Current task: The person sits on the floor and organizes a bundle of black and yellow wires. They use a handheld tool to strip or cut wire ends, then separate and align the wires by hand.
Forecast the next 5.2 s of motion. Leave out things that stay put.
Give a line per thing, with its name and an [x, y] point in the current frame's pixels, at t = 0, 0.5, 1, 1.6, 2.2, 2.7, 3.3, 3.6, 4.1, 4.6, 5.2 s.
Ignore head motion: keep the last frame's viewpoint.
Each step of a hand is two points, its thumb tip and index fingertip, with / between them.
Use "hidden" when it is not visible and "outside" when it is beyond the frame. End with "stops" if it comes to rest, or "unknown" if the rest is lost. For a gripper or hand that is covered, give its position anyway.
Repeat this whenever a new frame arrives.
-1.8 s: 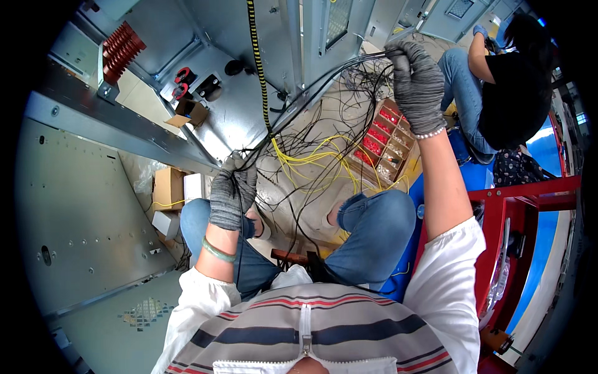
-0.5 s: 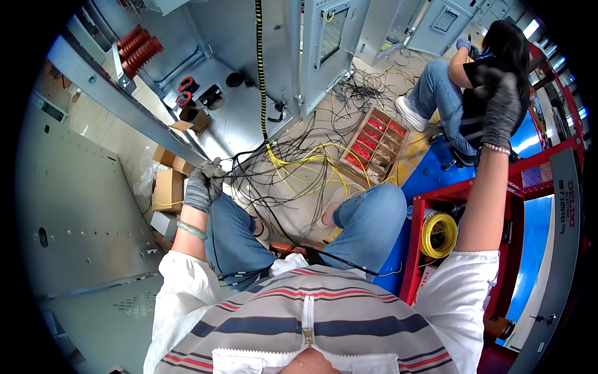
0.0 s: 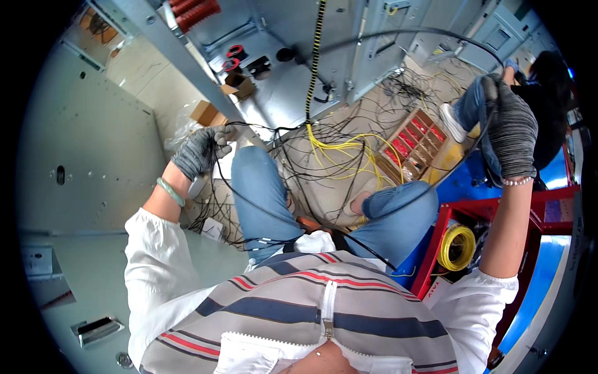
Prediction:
bundle of black and yellow wires: [276, 133] [273, 127] [250, 127] [260, 127] [262, 122] [269, 111] [294, 136] [300, 153] [304, 156] [309, 161] [312, 164]
left hand: [222, 129]/[229, 128] [204, 104]/[210, 104] [175, 123]/[179, 120] [175, 119]/[177, 123] [187, 99]/[186, 96] [215, 97]/[219, 91] [200, 137]/[200, 139] [213, 183]/[215, 176] [303, 165]/[299, 152] [303, 164]/[302, 162] [305, 165]/[307, 166]
right hand: [489, 86]/[494, 87] outside unknown

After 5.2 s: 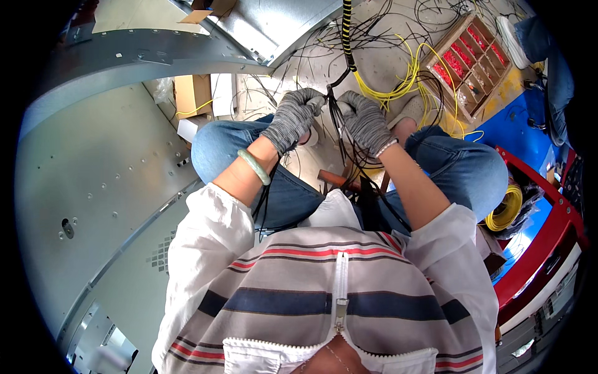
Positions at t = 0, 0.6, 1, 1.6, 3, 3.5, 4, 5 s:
bundle of black and yellow wires: [332, 99] [336, 101] [338, 100] [338, 101] [329, 91] [317, 91] [311, 90] [312, 88]
left hand: [322, 102]/[324, 102] [334, 106]/[333, 105] [335, 111]/[340, 107] [334, 92]/[330, 100] [323, 83]/[319, 95] [307, 79]/[301, 91] [296, 75]/[293, 83] [286, 67]/[287, 74]
right hand: [340, 108]/[339, 104] [337, 115]/[335, 115] [342, 110]/[341, 111] [345, 107]/[341, 107] [371, 108]/[369, 102] [407, 124]/[402, 112] [399, 136]/[391, 119] [526, 99]/[524, 95]

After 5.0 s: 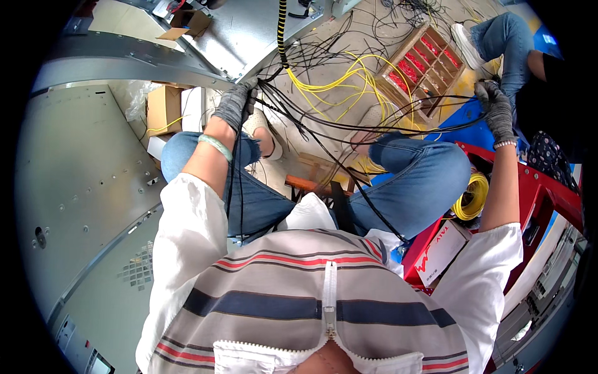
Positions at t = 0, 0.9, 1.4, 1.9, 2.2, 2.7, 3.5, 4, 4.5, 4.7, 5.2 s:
bundle of black and yellow wires: [278, 95] [280, 93] [286, 89] [286, 91] [286, 89] [285, 88] [285, 92] [291, 94] [291, 97] [295, 102] [303, 96]
left hand: [255, 79]/[256, 84] [267, 81]/[266, 90] [277, 83]/[278, 97] [274, 82]/[279, 91] [277, 87]/[282, 97] [276, 86]/[283, 98] [280, 91]/[284, 100] [287, 95]/[289, 103] [285, 103]/[286, 110] [287, 108]/[286, 119] [257, 102]/[258, 95]
right hand: [477, 87]/[475, 85] [319, 125]/[320, 122] [292, 95]/[289, 103] [318, 143]/[311, 149] [304, 108]/[300, 110] [307, 115]/[302, 105] [294, 113]/[298, 96] [301, 97]/[298, 97] [299, 104]/[301, 105] [305, 106]/[304, 108] [313, 102]/[312, 101]

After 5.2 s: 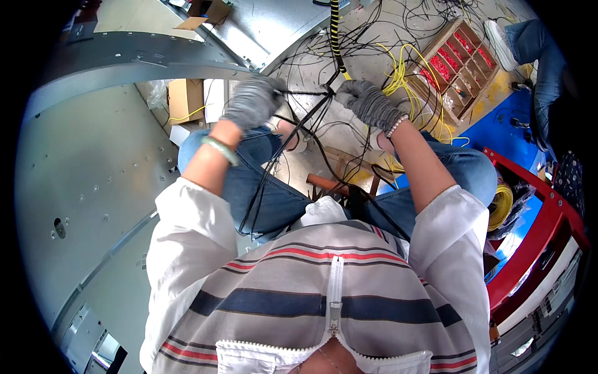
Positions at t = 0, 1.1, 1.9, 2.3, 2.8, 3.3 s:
bundle of black and yellow wires: [329, 93] [325, 99] [319, 98] [324, 65] [305, 53] [311, 61]
left hand: [279, 99]/[280, 91] [115, 161]/[117, 153] [318, 92]/[316, 105] [291, 58]/[293, 69] [262, 40]/[265, 51] [265, 43]/[266, 55]
right hand: [339, 100]/[338, 98] [334, 102]/[335, 100] [339, 105]/[339, 101] [511, 122]/[508, 120] unknown

